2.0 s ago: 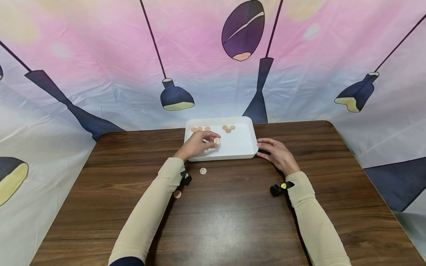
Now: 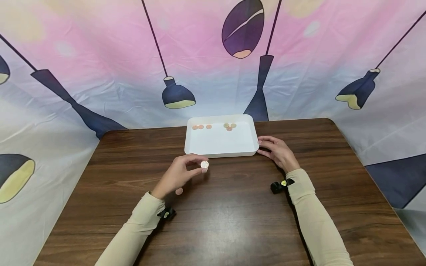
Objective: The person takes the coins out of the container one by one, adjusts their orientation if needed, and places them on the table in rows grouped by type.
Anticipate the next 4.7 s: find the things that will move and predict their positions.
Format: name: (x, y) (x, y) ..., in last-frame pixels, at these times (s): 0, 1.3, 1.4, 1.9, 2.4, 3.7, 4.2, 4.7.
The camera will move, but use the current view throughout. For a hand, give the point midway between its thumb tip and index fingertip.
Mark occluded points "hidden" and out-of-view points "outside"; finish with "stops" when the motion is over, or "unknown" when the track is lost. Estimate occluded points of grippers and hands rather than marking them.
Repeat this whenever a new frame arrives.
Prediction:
gold coin: (204, 165) (223, 166) (223, 167) (224, 166) stops
left hand: (201, 166) (220, 168) (220, 168) (220, 166) (219, 166) (177, 141) (181, 144) (180, 144)
right hand: (252, 140) (253, 139) (253, 140) (253, 140) (253, 139) (253, 140) (252, 141) (242, 126)

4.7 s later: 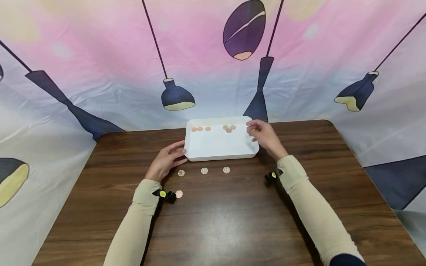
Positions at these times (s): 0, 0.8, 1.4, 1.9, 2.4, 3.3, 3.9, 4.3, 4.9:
copper coin: (229, 131) (229, 131) (229, 131) (229, 131) (227, 131) (220, 141) stops
gold coin: (233, 127) (233, 131) (228, 141) stops
right hand: (242, 128) (231, 133) (228, 137) (224, 139) (224, 138) (214, 140) (216, 143) (215, 143) (217, 140)

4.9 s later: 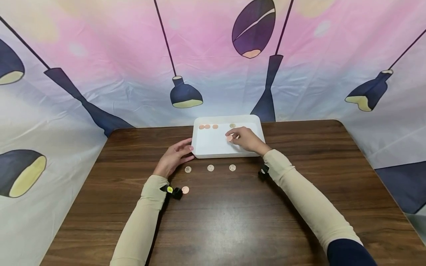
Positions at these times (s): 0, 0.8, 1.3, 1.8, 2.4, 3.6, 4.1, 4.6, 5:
copper coin: (230, 137) (221, 163) (211, 180) (210, 187) stops
right hand: (224, 138) (214, 164) (206, 182) (204, 188) (204, 190) (216, 147) (223, 136) (225, 134) (215, 131)

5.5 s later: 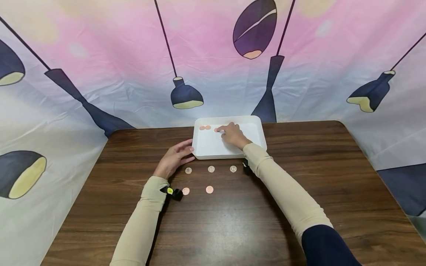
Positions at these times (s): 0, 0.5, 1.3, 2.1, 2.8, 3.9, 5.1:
copper coin: (217, 130) (224, 139) (228, 140) (228, 142) (231, 141) (234, 142) (238, 171)
right hand: (215, 132) (221, 140) (225, 142) (223, 142) (225, 142) (229, 142) (233, 172)

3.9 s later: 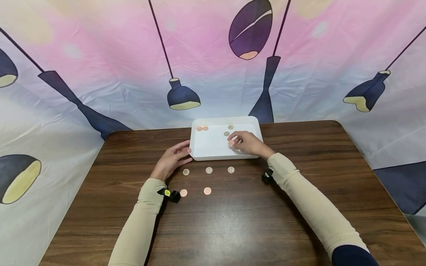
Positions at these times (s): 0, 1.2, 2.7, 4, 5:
copper coin: (231, 143) (236, 172) (233, 188) stops
right hand: (227, 143) (231, 173) (228, 191) (228, 184) (227, 130)

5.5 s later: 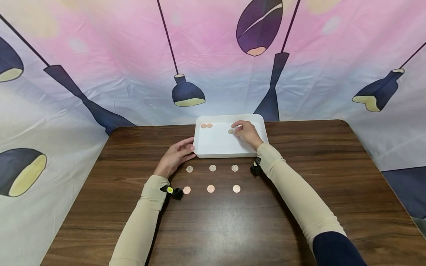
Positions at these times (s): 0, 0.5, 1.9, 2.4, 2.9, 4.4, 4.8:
gold coin: (231, 132) (230, 132) (235, 138) (236, 139) (239, 141) (254, 167) (256, 166)
right hand: (228, 130) (225, 131) (229, 139) (229, 141) (235, 141) (251, 167) (252, 167)

